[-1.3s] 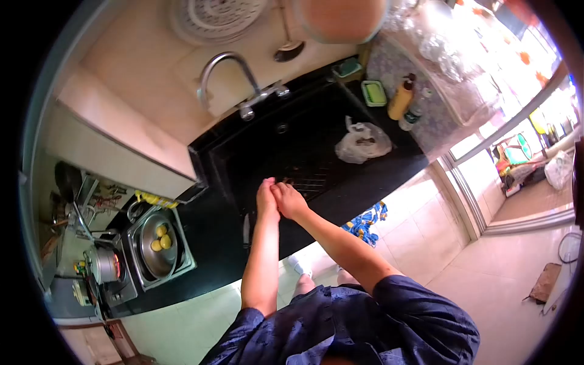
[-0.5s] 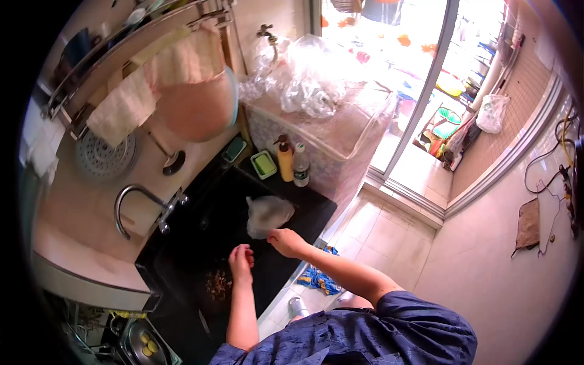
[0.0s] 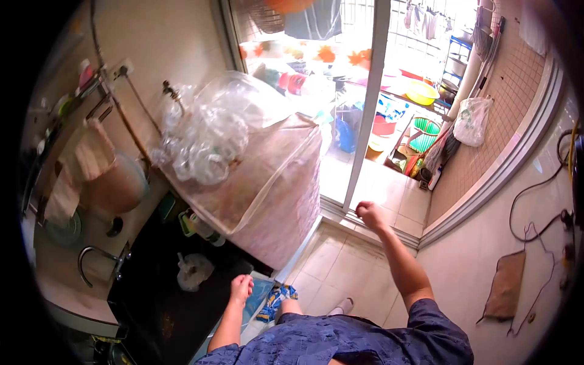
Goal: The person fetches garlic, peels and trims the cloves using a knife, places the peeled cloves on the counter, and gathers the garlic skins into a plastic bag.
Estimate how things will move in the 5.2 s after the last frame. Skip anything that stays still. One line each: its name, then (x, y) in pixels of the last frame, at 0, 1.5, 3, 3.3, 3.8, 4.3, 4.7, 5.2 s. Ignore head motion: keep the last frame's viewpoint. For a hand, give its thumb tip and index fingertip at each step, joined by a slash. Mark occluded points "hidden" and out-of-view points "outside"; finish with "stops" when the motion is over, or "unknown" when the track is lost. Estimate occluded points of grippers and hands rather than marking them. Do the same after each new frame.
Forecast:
small garlic bulb: hidden hidden (322, 255) (233, 354) (162, 364) (148, 346) (148, 339) (147, 339)
left hand: (250, 276)/(252, 280) (383, 204)/(386, 208) (321, 296)/(322, 295) (241, 350)/(232, 347) (169, 359)/(168, 355) (155, 343)/(159, 342) (155, 336)/(159, 337) (152, 336)/(157, 336)
right hand: (360, 209)/(356, 213) (329, 81)/(329, 81) (326, 246)/(323, 247) (235, 341)/(235, 340) (171, 354)/(173, 353) (121, 343)/(123, 340) (89, 353)/(88, 350) (93, 336)/(94, 333)

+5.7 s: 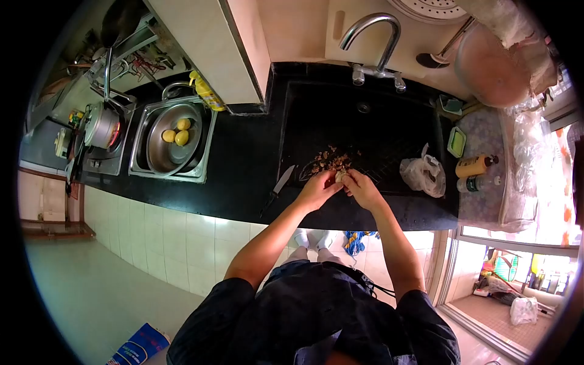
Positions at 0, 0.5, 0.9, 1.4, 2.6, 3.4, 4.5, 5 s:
small garlic bulb: (340, 176) (327, 174) (329, 180) (322, 179) (318, 196) stops
paring knife with black handle: (279, 186) (279, 186) (279, 186) (279, 186) (279, 186) (316, 152) (340, 154) (337, 163)
garlic clove: hidden hidden hidden hidden (302, 179) (287, 153) (330, 158) (330, 167)
left hand: (343, 185)/(339, 179) (327, 181)/(324, 172) (320, 172)/(322, 181) (318, 177)/(315, 178) (300, 178)/(304, 179) (287, 154)/(291, 148) (335, 154)/(338, 157) (330, 165)/(335, 166)
right hand: (345, 177)/(344, 178) (332, 174)/(330, 177) (335, 178)/(331, 184) (325, 176)/(325, 182) (312, 177)/(312, 174) (316, 151)/(319, 156) (338, 161)/(337, 166) (336, 166)/(337, 177)

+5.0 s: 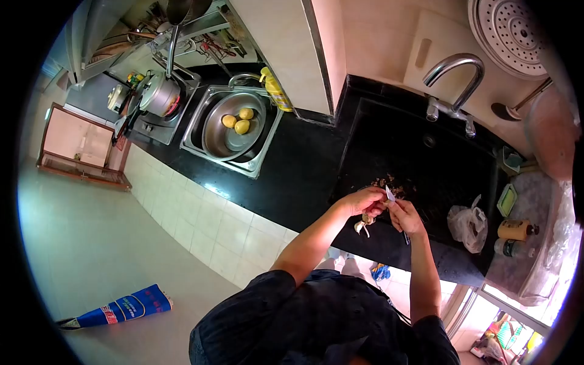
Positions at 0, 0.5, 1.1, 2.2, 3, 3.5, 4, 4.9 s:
paring knife with black handle: (392, 199) (392, 200) (390, 182) (358, 169) (262, 160) (250, 160) (239, 156) (294, 151)
garlic clove: (385, 201) (379, 182) (382, 187) hidden hidden hidden hidden hidden
gas stove knob: hidden hidden hidden (130, 132) (140, 124) stops
left hand: (385, 198)/(390, 202) (377, 179)/(378, 180) (379, 189)/(380, 188) (185, 144)/(187, 150) (149, 124)/(146, 127) (151, 129)/(151, 127) (150, 124)/(148, 129) (226, 138)/(233, 139)
right hand: (391, 202)/(389, 213) (385, 202)/(394, 206) (390, 188)/(387, 191) (363, 173)/(365, 183) (267, 168)/(274, 176) (255, 168)/(258, 177) (246, 161)/(248, 172) (302, 159)/(303, 166)

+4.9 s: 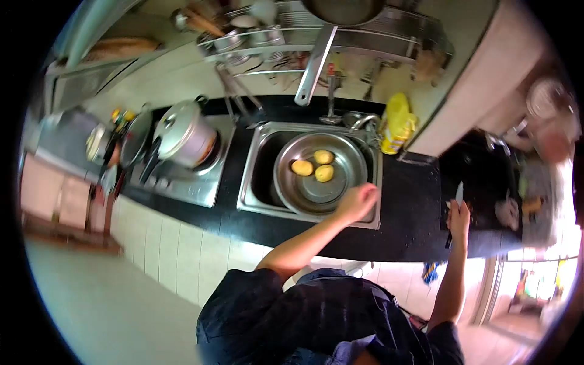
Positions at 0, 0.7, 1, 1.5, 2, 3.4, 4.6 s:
paring knife with black handle: (459, 196) (460, 197) (439, 196) (409, 191) (407, 193) (491, 204) (491, 213)
left hand: (377, 193)/(375, 192) (368, 202)/(363, 199) (205, 196)/(204, 202) (165, 178)/(160, 186) (166, 179)/(163, 184) (482, 207)/(485, 204) (490, 210)/(491, 213)
right hand: (453, 201)/(451, 206) (455, 202)/(453, 207) (434, 200)/(434, 208) (404, 197)/(406, 205) (401, 202)/(404, 210) (486, 211)/(488, 213) (491, 217)/(491, 222)

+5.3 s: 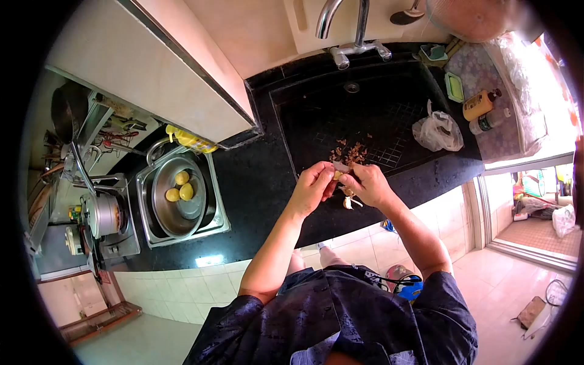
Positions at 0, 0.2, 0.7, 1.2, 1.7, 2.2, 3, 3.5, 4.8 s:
paring knife with black handle: (345, 169) (345, 172) (340, 180) (339, 161) (342, 155) (344, 160) (338, 168) (335, 157) (331, 166)
garlic clove: (337, 175) (338, 177) (325, 164) (332, 167) (328, 162) (336, 167) (317, 157) (316, 157) (318, 169)
left hand: (333, 168)/(340, 173) (333, 170)/(339, 175) (317, 162)/(323, 161) (328, 165)/(332, 164) (319, 157)/(328, 158) (326, 160)/(339, 163) (317, 156)/(319, 147) (314, 160)/(313, 147) (321, 175)/(321, 159)
right hand: (342, 177)/(349, 176) (342, 179)/(351, 180) (339, 186)/(353, 187) (337, 168)/(350, 173) (339, 167)/(350, 167) (339, 169)/(348, 172) (336, 175)/(347, 175) (329, 173)/(342, 168) (328, 171)/(338, 175)

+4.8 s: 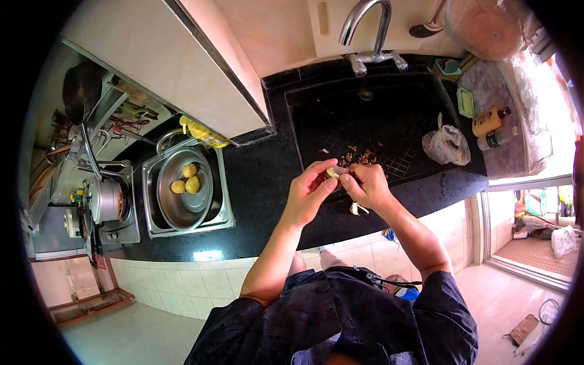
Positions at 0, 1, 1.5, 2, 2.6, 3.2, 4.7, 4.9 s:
paring knife with black handle: (344, 171) (341, 170) (341, 174) (342, 171) (343, 175) (342, 183) (354, 163) (352, 162)
garlic clove: (332, 172) (327, 175) (328, 174) (330, 173) (333, 181) (330, 178) (345, 172) (342, 172)
left hand: (335, 179)/(336, 163) (326, 179)/(329, 168) (328, 176)/(332, 166) (329, 174)/(333, 166) (327, 177)/(330, 173) (324, 177)/(331, 173) (342, 173)/(344, 172) (337, 170)/(343, 169)
right hand: (341, 176)/(350, 180) (335, 180)/(345, 183) (336, 182)/(347, 183) (336, 181)/(349, 183) (338, 182)/(352, 182) (339, 188)/(355, 188) (350, 174)/(360, 177) (351, 173)/(359, 173)

